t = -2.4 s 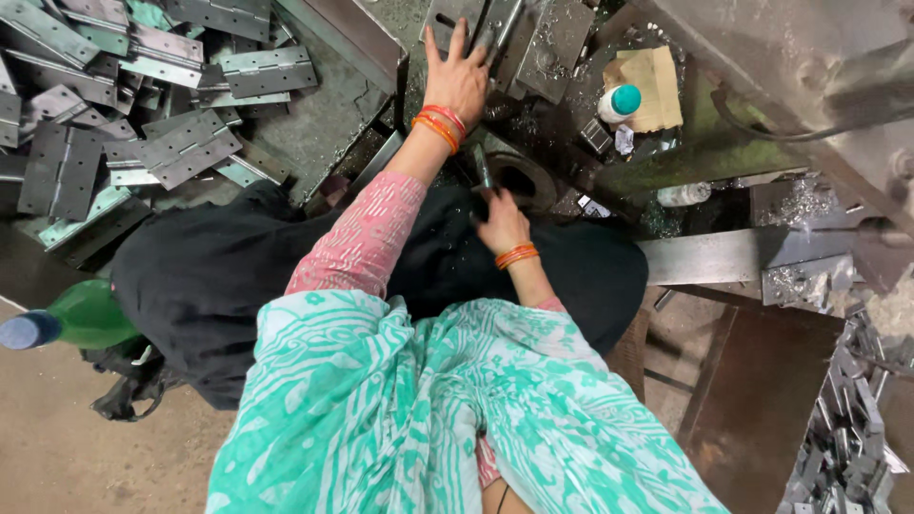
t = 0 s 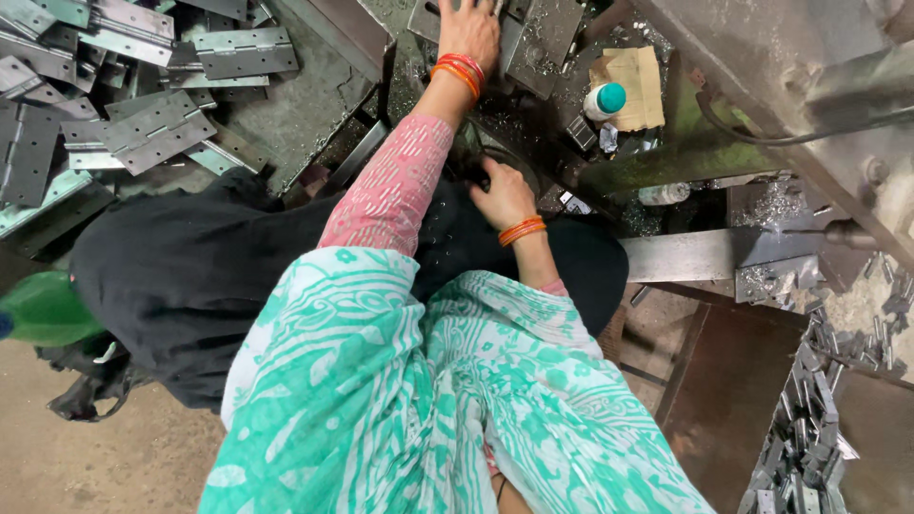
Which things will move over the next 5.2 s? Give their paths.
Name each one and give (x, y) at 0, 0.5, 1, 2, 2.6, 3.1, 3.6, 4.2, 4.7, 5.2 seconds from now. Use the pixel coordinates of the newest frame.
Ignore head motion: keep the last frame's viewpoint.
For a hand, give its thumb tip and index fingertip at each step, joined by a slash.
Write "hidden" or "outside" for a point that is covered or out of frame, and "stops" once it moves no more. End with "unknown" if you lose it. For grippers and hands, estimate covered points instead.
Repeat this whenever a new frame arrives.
metal lever with black knob: (476, 166) (465, 182) (477, 165) (471, 166) (472, 161) (476, 160) (474, 160) (476, 154) (477, 176) (477, 188)
steel hinge: (226, 151) (226, 151) (237, 137) (260, 109) (373, 67) (455, 82) (482, 44) (486, 56) (498, 41) (500, 35)
right hand: (468, 186)/(479, 160) (452, 209)/(456, 179) (475, 179)/(479, 156) (472, 179)/(475, 156) (460, 166)/(464, 142) (457, 164)/(462, 138) (456, 171)/(464, 144) (467, 179)/(476, 156) (471, 215)/(480, 187) (469, 221)/(477, 188)

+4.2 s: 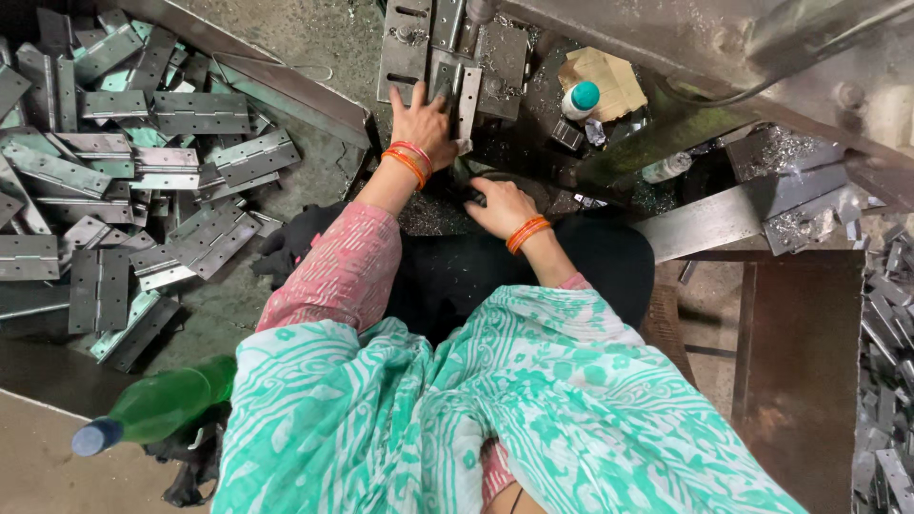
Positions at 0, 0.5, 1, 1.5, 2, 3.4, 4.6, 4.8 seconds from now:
metal lever with black knob: (468, 186) (475, 201) (477, 213) (477, 224) (473, 199) (475, 218) (500, 215) (500, 215)
steel hinge: (456, 97) (463, 80) (464, 75) (465, 72) (473, 56) hidden (464, 98) (480, 98)
left hand: (459, 138)/(444, 112) (455, 117)/(451, 104) (456, 116)/(452, 106) (462, 95)/(458, 93) (463, 74)/(464, 66) unknown
right hand: (468, 209)/(471, 187) (482, 240)/(484, 212) (482, 246)/(482, 215) (477, 253)/(478, 226) (487, 228)/(489, 202) (479, 249)/(477, 218) (505, 155)/(510, 128) (512, 129)/(518, 108)

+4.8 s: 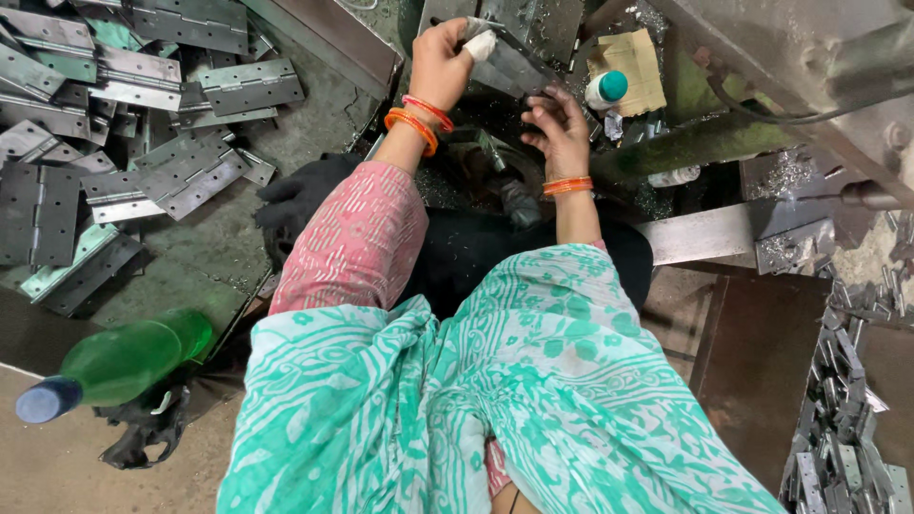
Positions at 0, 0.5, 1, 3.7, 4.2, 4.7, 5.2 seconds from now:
metal lever with black knob: (514, 194) (514, 194) (488, 177) (485, 201) (496, 166) (496, 155) (490, 160)
steel hinge: (511, 66) (498, 61) (494, 37) hidden outside stops
steel hinge: (190, 174) (190, 174) (190, 174) (190, 174) (190, 174) (150, 171) (248, 183)
left hand: (493, 38)/(485, 29) (473, 61)/(474, 29) (477, 93)/(482, 57) unknown
right hand: (537, 106)/(547, 85) (514, 116)/(514, 102) (489, 211)/(494, 179) (474, 224)/(477, 192) (496, 180)/(500, 151) (504, 167)/(505, 138) (486, 174)/(491, 143)

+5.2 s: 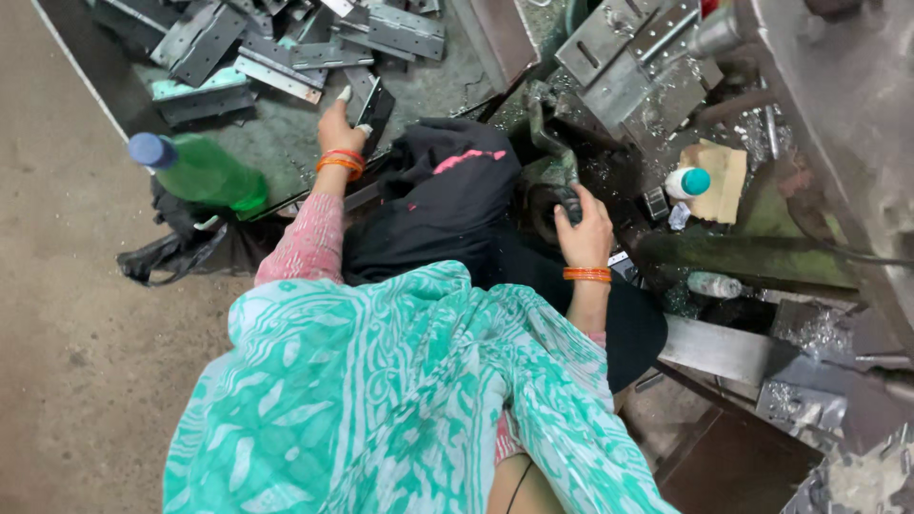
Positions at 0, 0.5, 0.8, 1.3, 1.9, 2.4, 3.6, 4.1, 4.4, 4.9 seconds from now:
metal lever with black knob: (568, 194) (558, 195) (554, 201) (553, 194) (534, 221) (546, 211) (544, 211) (538, 222) (540, 218) (555, 197)
steel hinge: (367, 110) (555, 19) (621, 87) (629, 83) (632, 83) (634, 81) (640, 73) (631, 84) (626, 91) (618, 102)
left hand: (378, 113)/(348, 64) (545, 35)/outside (582, 139)/(603, 108) (592, 120)/(618, 105) (602, 118)/(626, 97) (618, 98)/(614, 89) (626, 95)/(621, 88) unknown
right hand: (558, 207)/(574, 183) (545, 210)/(563, 186) (538, 219)/(561, 193) (533, 220)/(553, 200) (512, 233)/(529, 209) (526, 225)/(543, 204) (522, 228)/(538, 203) (511, 237)/(528, 211) (516, 232)/(532, 206) (542, 213)/(554, 197)

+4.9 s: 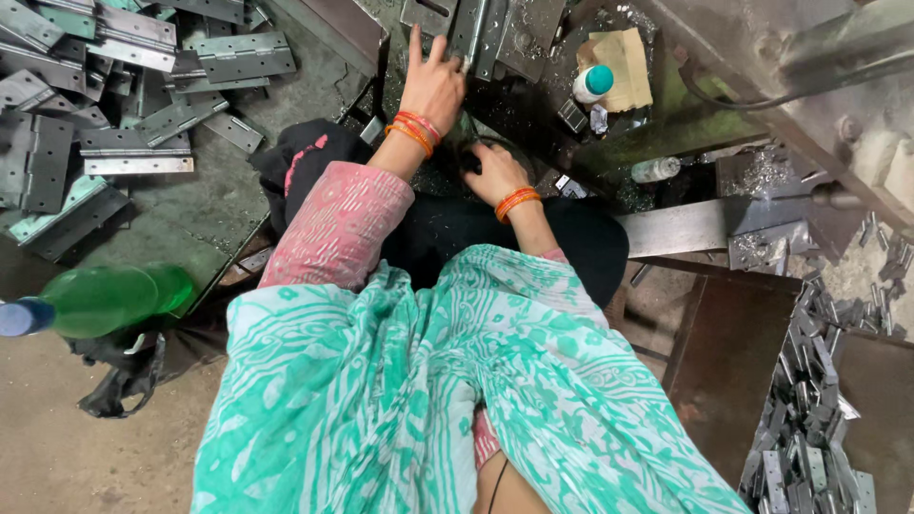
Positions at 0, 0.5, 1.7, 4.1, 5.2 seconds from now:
metal lever with black knob: (468, 151) (480, 140) (470, 145) (469, 178) (496, 144)
steel hinge: (477, 37) (489, 19) (481, 18) hidden outside
steel hinge: (181, 119) (181, 119) (181, 119) (181, 119) (224, 124)
left hand: (467, 72)/(461, 61) (477, 66)/(478, 50) (467, 48)/(470, 22) unknown
right hand: (462, 172)/(468, 151) (466, 144)/(477, 116) (465, 159)/(473, 130) (457, 194)/(459, 167) (494, 155)/(497, 132)

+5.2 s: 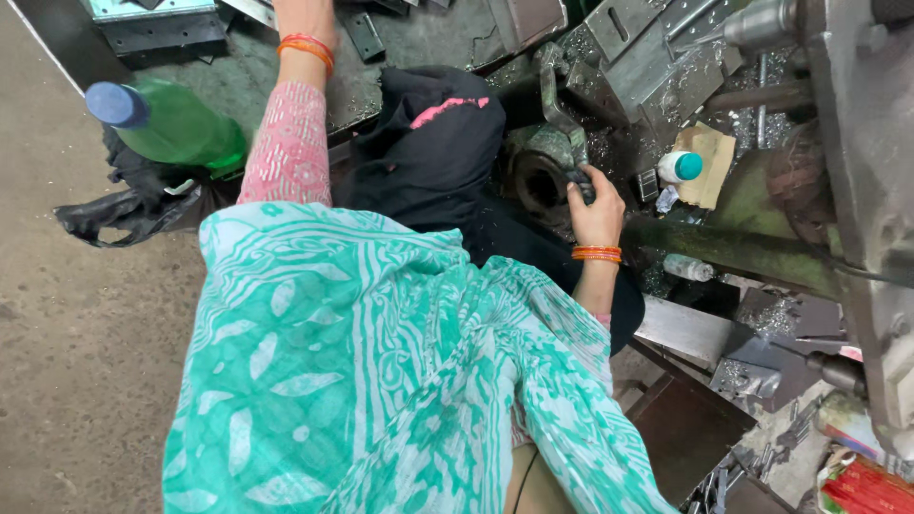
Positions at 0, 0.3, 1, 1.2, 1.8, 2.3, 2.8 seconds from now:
metal lever with black knob: (578, 176) (579, 175) (559, 169) (558, 172) (549, 170) (527, 189) (552, 168)
steel hinge: (358, 19) (369, 27) (398, 6) outside (647, 53) stops
right hand: (572, 184)/(585, 166) (572, 184)/(583, 166) (550, 181)/(563, 164) (546, 182)/(559, 164) (533, 187)/(552, 169) (505, 204)/(523, 177) (539, 186)/(556, 167)

